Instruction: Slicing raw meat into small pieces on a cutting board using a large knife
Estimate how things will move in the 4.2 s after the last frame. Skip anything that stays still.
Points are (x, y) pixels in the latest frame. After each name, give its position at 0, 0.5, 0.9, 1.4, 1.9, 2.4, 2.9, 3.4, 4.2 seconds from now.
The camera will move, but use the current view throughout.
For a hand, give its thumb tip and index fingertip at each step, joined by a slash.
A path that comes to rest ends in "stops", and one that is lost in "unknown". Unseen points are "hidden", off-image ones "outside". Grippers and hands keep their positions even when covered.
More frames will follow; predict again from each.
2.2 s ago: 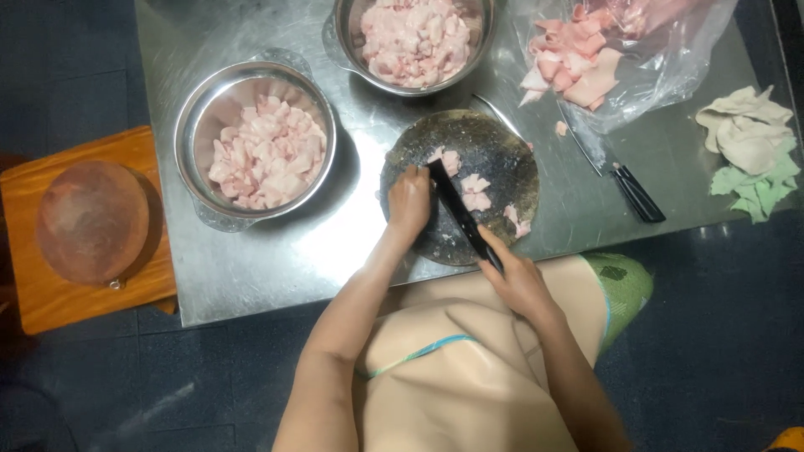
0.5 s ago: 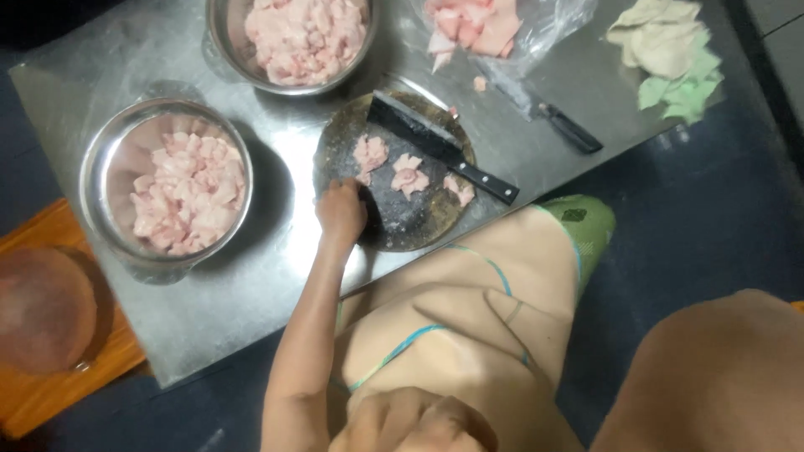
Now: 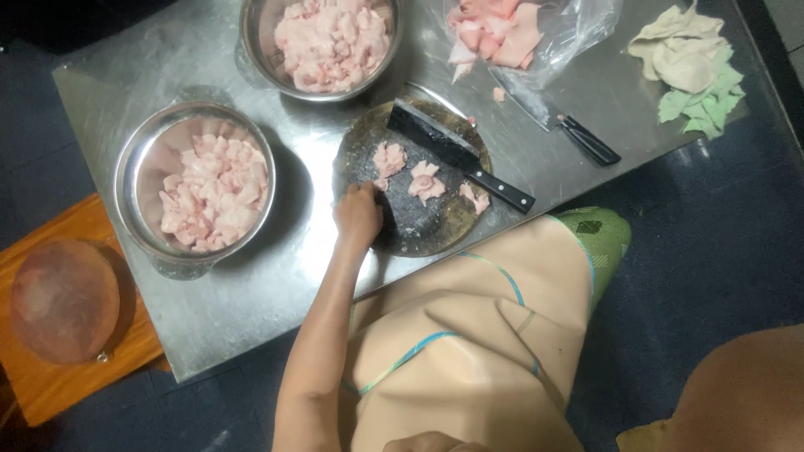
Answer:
large black cleaver knife: (460, 157) (460, 157) (460, 157) (460, 157) (452, 151) (500, 173) (476, 215) (461, 216) (479, 205)
handful of raw meat pieces: (425, 181) (425, 181) (425, 181) (425, 181) (425, 182) (421, 180) (416, 177) (427, 173) (389, 143)
left hand: (378, 210)/(372, 197) (375, 210)/(372, 199) (375, 207)/(370, 196) (370, 186)/(366, 184) (394, 173)/(393, 151) (468, 192)/(468, 193) (389, 194)/(373, 162) (423, 199)/(411, 163) (396, 168)/(371, 123)
right hand: (504, 288)/(524, 298) (470, 292)/(492, 310) (350, 425)/outside (477, 236)/(463, 218) (485, 190)/(471, 153) (519, 222)/(513, 191) (493, 242)/(487, 221) (477, 244)/(472, 223) (490, 253)/(489, 226)

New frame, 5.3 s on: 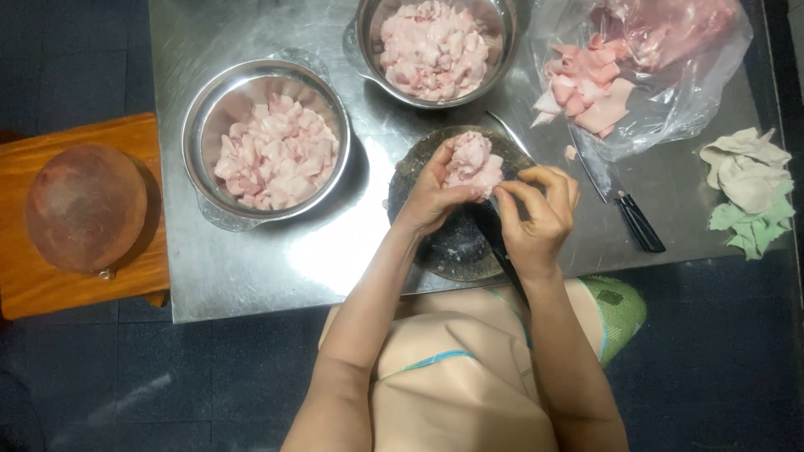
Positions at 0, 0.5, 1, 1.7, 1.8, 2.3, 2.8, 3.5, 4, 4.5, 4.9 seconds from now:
large black cleaver knife: (492, 236) (492, 236) (492, 236) (492, 236) (492, 236) (488, 216) (489, 214) (493, 212) (541, 232) (563, 210) (519, 217)
handful of raw meat pieces: (472, 164) (452, 141) (439, 108) (430, 22) hidden hidden hidden hidden hidden hidden hidden
handful of raw meat pieces: hidden hidden hidden hidden hidden hidden hidden hidden (290, 87) (466, 192) (469, 191)
left hand: (481, 190)/(469, 136) (460, 162)/(446, 111) (447, 133)/(435, 80) (451, 35)/outside (440, 17)/outside (269, 135)/(258, 120) (319, 163)/(322, 144) (316, 140)/(323, 133) (310, 100)/(313, 84) (450, 192)/(458, 170) (465, 180)/(463, 167)
right hand: (497, 184)/(502, 186) (569, 195)/(572, 197) (551, 201)/(546, 205) (550, 265)/(555, 243) (543, 266)/(547, 245) (499, 267)/(515, 237) (498, 266)/(514, 235) (500, 265)/(516, 236) (529, 267)/(541, 242) (521, 288)/(553, 261) (516, 282)/(529, 253)

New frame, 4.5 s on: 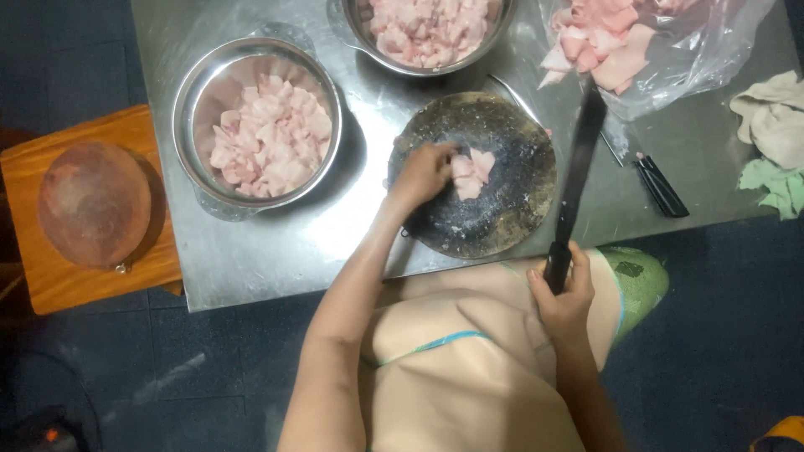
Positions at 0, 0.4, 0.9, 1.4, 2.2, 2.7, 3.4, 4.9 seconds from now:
large black cleaver knife: (573, 188) (525, 198) (521, 203) (480, 214) (459, 185) (463, 195) (467, 190) (513, 162)
left hand: (453, 173)/(460, 149) (468, 160)/(466, 146) (457, 169)/(462, 154) (439, 184)/(439, 176) (439, 189)/(427, 168) (436, 186)/(437, 186) (430, 181)/(426, 176) (471, 177)/(468, 167)
right hand: (530, 272)/(563, 243) (524, 266)/(538, 235) (525, 269)/(538, 233) (504, 286)/(498, 250) (480, 240)/(474, 200) (482, 250)/(476, 210) (489, 250)/(482, 209) (518, 219)/(528, 171)

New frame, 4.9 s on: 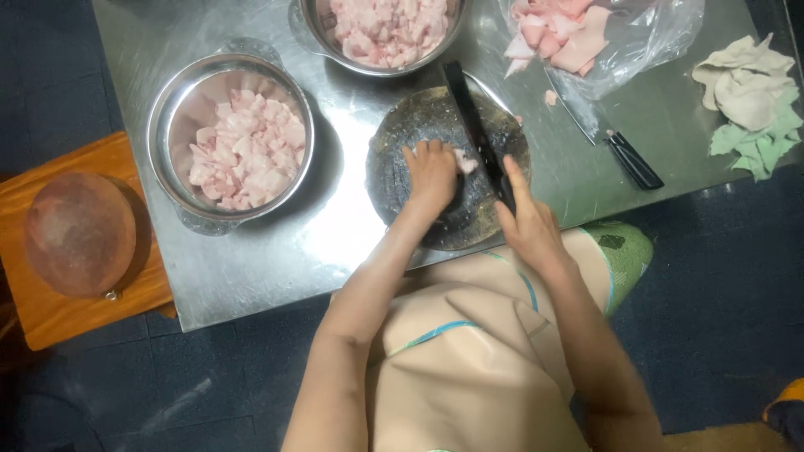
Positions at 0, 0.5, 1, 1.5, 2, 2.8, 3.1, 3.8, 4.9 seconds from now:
large black cleaver knife: (482, 144) (487, 205) (448, 145) (462, 177) (479, 185) (463, 172) (460, 200) (438, 159) (439, 170)
handful of raw meat pieces: (461, 161) (445, 153) (450, 148) (458, 155) (437, 161) (449, 155) (454, 149) stops
left hand: (451, 169)/(447, 160) (449, 156)/(451, 157) (443, 175)/(439, 157) (435, 154)/(436, 148) (448, 185)/(437, 175) (421, 163)/(429, 152) (425, 170)/(422, 156) (429, 168)/(427, 169) (417, 174)/(416, 164)
right hand: (497, 203)/(501, 154) (512, 257)/(505, 216) (469, 197)/(464, 155) (483, 227)/(478, 185) (502, 241)/(501, 199) (489, 227)/(485, 185) (488, 255)/(484, 214) (464, 205)/(457, 166) (461, 217)/(457, 174)

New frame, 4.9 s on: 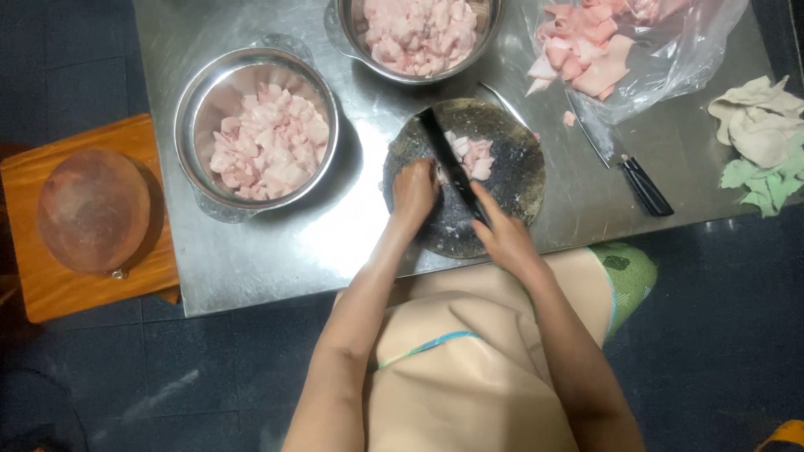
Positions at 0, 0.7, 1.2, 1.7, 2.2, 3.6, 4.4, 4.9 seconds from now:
large black cleaver knife: (457, 176) (519, 172) (469, 200) (465, 206) (444, 169) (527, 188) (514, 188) (513, 190)
left hand: (433, 179)/(433, 169) (479, 163)/(477, 162) (420, 181)/(420, 164) (433, 177)/(432, 175) (425, 173)/(426, 168) (455, 142)/(450, 120) (468, 162)/(468, 157) (466, 171)/(462, 165)
right hand: (475, 224)/(475, 181) (525, 232)/(537, 187) (492, 256)/(489, 217) (484, 261)/(481, 218) (465, 224)/(463, 183) (537, 243)/(543, 203) (521, 243)/(528, 203) (516, 241)/(527, 205)

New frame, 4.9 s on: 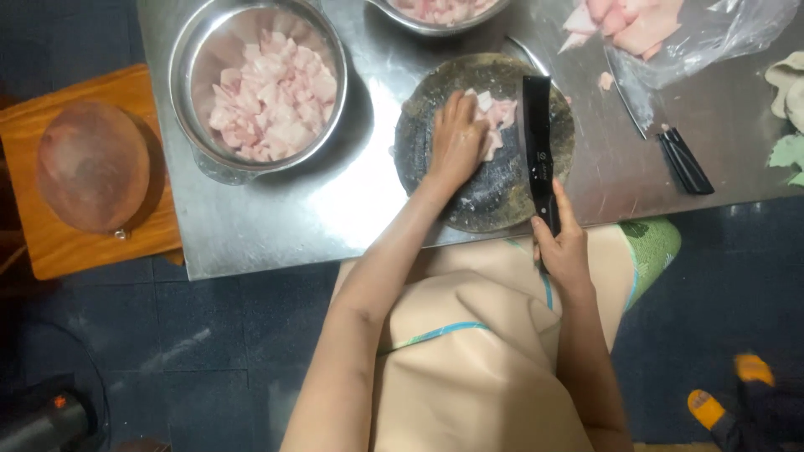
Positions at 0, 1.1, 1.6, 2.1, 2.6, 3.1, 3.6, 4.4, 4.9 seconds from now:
large black cleaver knife: (540, 163) (517, 120) (493, 137) (530, 100) (502, 137) (513, 136) (512, 140) (532, 162) (528, 185)
handful of raw meat pieces: (491, 123) (482, 128) (476, 124) outside hidden hidden hidden hidden hidden
handful of raw meat pieces: hidden hidden hidden hidden hidden hidden (239, 37) (478, 140) (494, 133)
left hand: (488, 140)/(484, 133) (482, 165)/(465, 117) (492, 148)/(468, 102) outside (283, 80)/(287, 60) (318, 106)/(320, 100) (257, 52)/(254, 30) (462, 128)/(461, 119) (462, 129)/(455, 97)
right hand: (539, 219)/(555, 180) (535, 177)/(533, 128) (504, 202)/(508, 152) (524, 184)/(550, 136) (505, 195)/(519, 152) (510, 197)/(528, 152) (510, 195)/(527, 146) (533, 226)/(550, 186) (536, 253)/(546, 214)

